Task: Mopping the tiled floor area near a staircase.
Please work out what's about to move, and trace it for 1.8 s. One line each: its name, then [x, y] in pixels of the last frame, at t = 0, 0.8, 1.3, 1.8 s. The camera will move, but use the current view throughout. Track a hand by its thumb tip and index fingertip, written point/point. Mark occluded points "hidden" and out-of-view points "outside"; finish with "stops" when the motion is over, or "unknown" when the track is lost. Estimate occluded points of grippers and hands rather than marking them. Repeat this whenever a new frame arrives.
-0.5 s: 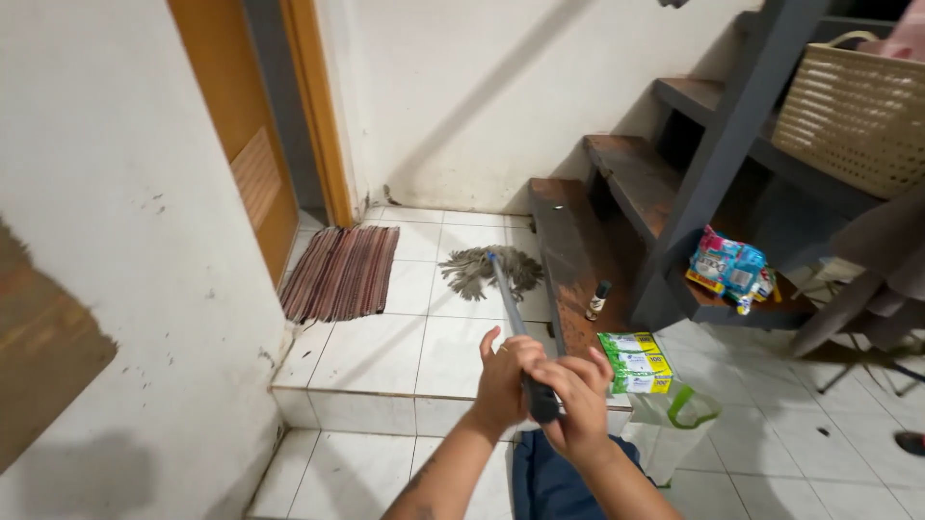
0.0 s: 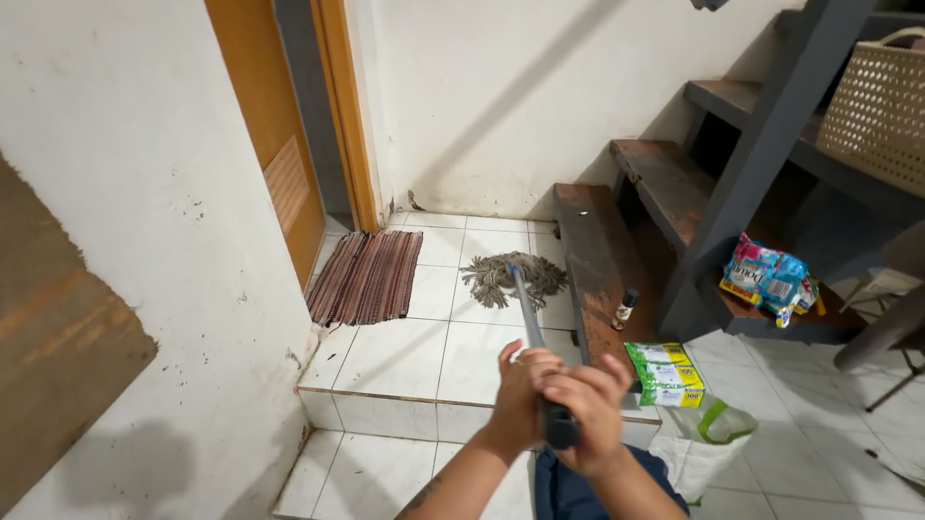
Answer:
string mop with grey handle: [528, 312] [444, 291] [437, 292] [462, 301]
left hand: [561, 390]/[561, 372] [481, 383]/[482, 352] [463, 379]/[464, 364] [505, 384]/[504, 362]
right hand: [545, 413]/[552, 393] [455, 386]/[470, 358] [442, 394]/[445, 372] [476, 396]/[486, 371]

